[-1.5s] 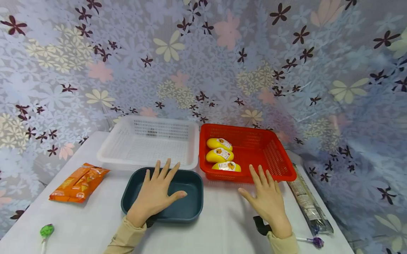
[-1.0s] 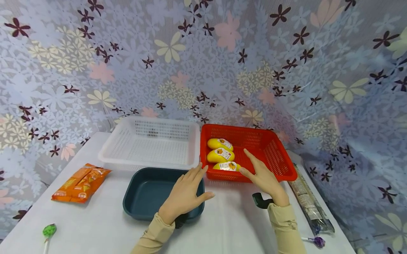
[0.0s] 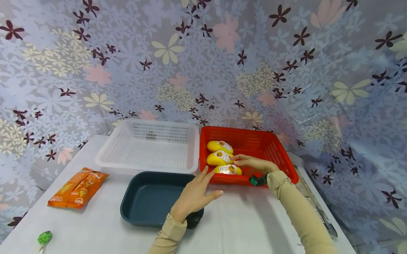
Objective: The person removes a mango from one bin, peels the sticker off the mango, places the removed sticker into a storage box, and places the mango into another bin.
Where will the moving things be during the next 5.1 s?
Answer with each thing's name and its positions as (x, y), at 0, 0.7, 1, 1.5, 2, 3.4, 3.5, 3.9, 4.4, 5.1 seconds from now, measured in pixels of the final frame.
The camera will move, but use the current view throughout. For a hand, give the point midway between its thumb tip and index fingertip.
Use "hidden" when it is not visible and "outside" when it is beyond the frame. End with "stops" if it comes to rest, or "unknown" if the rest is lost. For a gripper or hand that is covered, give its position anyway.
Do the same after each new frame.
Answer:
yellow mango: (228, 171) (225, 171) (224, 170) (224, 167) (227, 161) (233, 214) (230, 213) (232, 218) (232, 220) (228, 221)
white printed fruit sticker: (228, 169) (225, 169) (223, 169) (223, 163) (230, 156) (236, 208) (234, 208) (233, 213) (233, 215) (233, 218)
left hand: (224, 181) (221, 182) (222, 181) (222, 180) (220, 180) (221, 186) (223, 187) (241, 203) (240, 207) (241, 209)
right hand: (237, 161) (230, 164) (231, 165) (228, 163) (236, 158) (241, 205) (240, 206) (237, 211) (238, 214) (235, 215)

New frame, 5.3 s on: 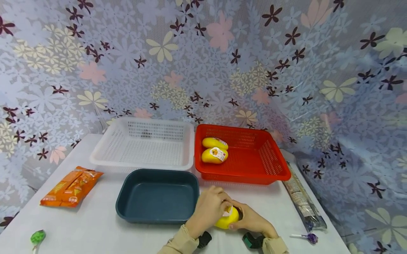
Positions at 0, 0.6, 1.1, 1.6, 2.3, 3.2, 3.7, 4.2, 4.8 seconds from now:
white printed fruit sticker: (227, 210) (186, 182) (185, 187) hidden hidden hidden (178, 189) stops
left hand: (235, 201) (193, 177) (193, 184) (191, 185) (192, 186) (204, 184) (225, 200) (228, 208) (226, 211)

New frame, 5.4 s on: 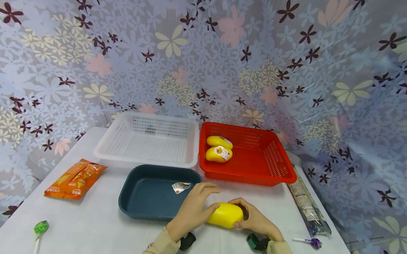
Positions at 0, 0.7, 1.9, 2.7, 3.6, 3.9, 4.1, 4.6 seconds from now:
yellow mango: (225, 215) (231, 218) (223, 197) (164, 160) (158, 153) (168, 148) (171, 154) (176, 160)
left hand: (225, 198) (237, 216) (228, 195) (169, 158) (163, 149) (174, 145) (177, 150) (180, 157)
right hand: (235, 211) (239, 213) (237, 211) (210, 184) (192, 163) stops

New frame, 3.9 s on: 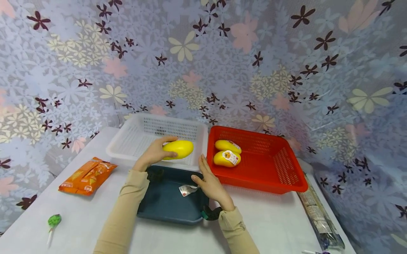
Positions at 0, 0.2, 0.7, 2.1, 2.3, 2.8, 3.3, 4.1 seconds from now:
yellow mango: (177, 150) (179, 155) (184, 162) stops
white printed fruit sticker: (230, 157) (230, 157) (230, 157) (230, 157) (230, 157) (230, 157) (230, 160) (233, 149)
left hand: (183, 146) (186, 152) (188, 159) (220, 170) (226, 170) (227, 173) stops
right hand: (200, 166) (200, 165) (200, 167) (232, 160) (244, 153) (242, 140) (234, 157) (236, 150)

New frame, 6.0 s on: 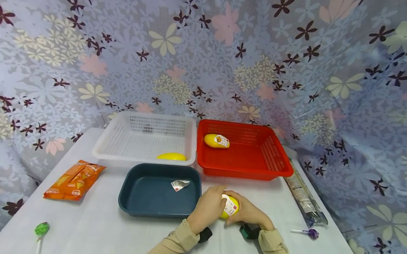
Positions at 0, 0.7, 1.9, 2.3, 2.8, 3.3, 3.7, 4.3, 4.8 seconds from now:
white printed fruit sticker: (230, 205) (217, 187) hidden hidden (163, 182) stops
left hand: (230, 191) (221, 177) (178, 176) (183, 175) (204, 174) (236, 194) (234, 203) stops
right hand: (228, 206) (227, 203) (226, 202) (226, 202) (226, 202) (229, 203) (230, 200) (239, 191) (237, 190)

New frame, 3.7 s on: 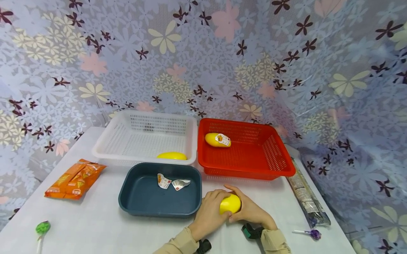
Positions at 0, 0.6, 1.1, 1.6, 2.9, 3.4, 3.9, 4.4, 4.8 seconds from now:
yellow mango: (227, 205) (226, 204) (227, 205) (227, 206) (231, 228) (216, 211) (177, 136) (170, 140) (175, 147)
left hand: (235, 203) (235, 202) (236, 203) (236, 205) (240, 228) (223, 208) (185, 136) (181, 137) (182, 144)
right hand: (231, 200) (240, 190) (238, 190) (216, 175) unknown

